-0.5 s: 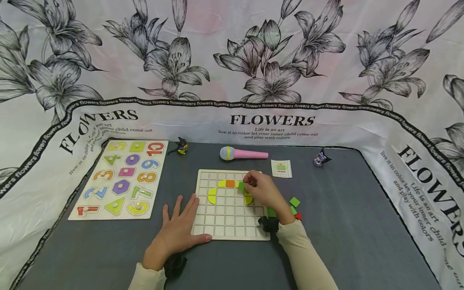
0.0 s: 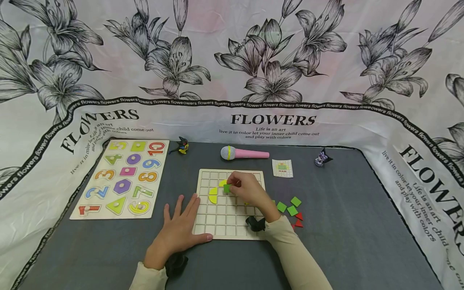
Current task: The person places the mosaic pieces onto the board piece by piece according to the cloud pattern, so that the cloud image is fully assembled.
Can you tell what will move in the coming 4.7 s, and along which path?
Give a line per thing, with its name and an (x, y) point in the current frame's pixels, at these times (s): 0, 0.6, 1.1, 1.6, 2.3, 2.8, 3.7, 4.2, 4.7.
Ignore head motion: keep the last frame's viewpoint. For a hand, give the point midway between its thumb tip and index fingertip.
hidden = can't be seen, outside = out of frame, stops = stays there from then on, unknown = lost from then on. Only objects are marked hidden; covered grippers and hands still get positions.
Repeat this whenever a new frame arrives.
green square tile: (296, 201) (296, 201) (296, 201) (296, 201) (296, 201) (296, 201) (297, 201) (293, 195) (278, 190)
right hand: (233, 186) (227, 188) (226, 189) (229, 190) (261, 193) (295, 195) (299, 201) (297, 194) (280, 188)

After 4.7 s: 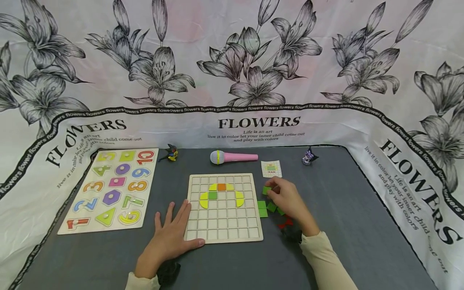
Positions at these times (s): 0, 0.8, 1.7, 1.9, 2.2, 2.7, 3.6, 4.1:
green square tile: (267, 190) (228, 190) (220, 195) stops
right hand: (269, 189) (232, 189) (225, 192) (224, 193) (225, 193) (228, 195) (262, 198) (268, 202)

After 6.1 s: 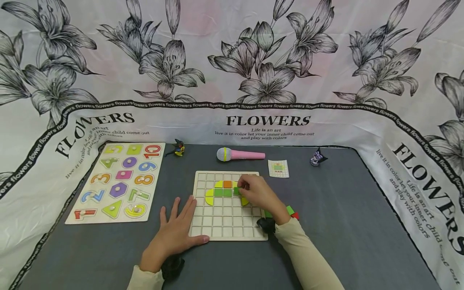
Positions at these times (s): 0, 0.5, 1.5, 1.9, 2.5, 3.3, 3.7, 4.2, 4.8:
green square tile: (268, 214) (268, 214) (268, 214) (268, 214) (269, 211) (253, 193) (236, 197) (236, 200) (236, 201)
right hand: (242, 189) (241, 191) (259, 194) (274, 202) (272, 210) (257, 192) (241, 195) (240, 197) (243, 198)

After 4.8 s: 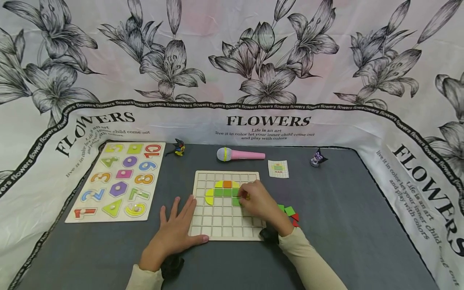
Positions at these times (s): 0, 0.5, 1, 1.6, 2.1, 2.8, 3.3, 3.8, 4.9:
green square tile: (281, 208) (281, 208) (281, 208) (280, 208) (281, 206) (253, 200) (240, 198) (231, 201) (226, 200)
right hand: (243, 198) (264, 197) (284, 206) (283, 209) (285, 203) (258, 198) (247, 195) (236, 198) (231, 198)

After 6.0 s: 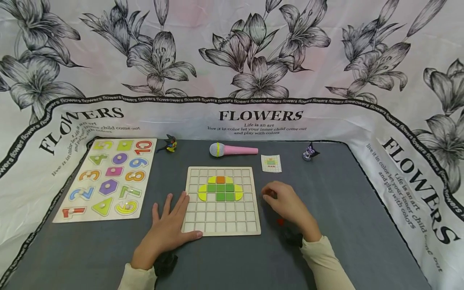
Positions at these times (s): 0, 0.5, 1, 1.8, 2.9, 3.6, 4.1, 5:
green square tile: (283, 205) (282, 205) (278, 199) (224, 196) (210, 197) stops
right hand: (265, 195) (285, 204) (281, 199) (229, 195) (215, 195) (259, 201) (281, 218) (280, 216)

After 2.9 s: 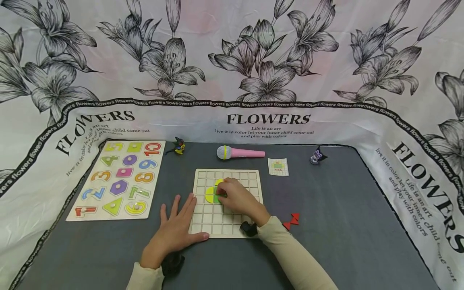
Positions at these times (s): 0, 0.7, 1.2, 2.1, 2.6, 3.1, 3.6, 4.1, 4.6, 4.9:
red triangle tile: (287, 226) (286, 225) (286, 225) (284, 220) (249, 207) (222, 207) (216, 210) stops
right hand: (222, 197) (266, 204) (288, 221) (287, 219) (253, 205) (225, 204) (219, 206) (219, 207) (237, 203) (259, 203)

